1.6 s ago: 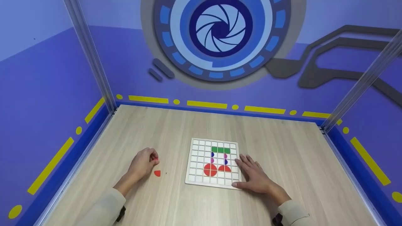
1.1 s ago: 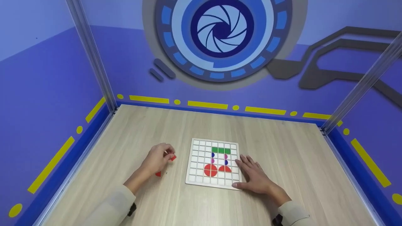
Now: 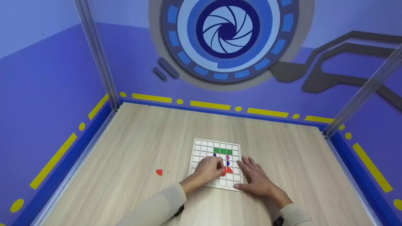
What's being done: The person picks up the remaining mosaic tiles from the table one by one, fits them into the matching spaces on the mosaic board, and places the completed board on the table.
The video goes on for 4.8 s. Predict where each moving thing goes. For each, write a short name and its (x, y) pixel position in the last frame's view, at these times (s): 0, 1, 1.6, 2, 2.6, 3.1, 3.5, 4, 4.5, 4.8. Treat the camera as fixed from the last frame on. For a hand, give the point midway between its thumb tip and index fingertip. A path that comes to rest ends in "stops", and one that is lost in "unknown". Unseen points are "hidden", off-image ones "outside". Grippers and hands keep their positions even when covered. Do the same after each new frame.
left hand: (225, 171) (224, 174) (225, 176) (227, 176) (229, 179) (226, 176) (221, 172) (188, 162) (166, 165) (163, 171)

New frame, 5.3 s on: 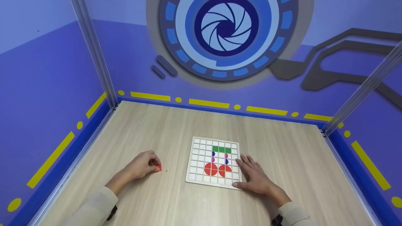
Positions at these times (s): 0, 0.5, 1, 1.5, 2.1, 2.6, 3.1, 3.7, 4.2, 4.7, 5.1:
red quarter-circle tile: (158, 167) (159, 166) (160, 165) (168, 160) (188, 159) (206, 158) (218, 165) (227, 171) (228, 174) stops
left hand: (163, 169) (163, 168) (163, 168) (171, 162) (191, 160) (209, 160) (222, 165) (230, 170) (230, 174) (231, 173) (232, 176)

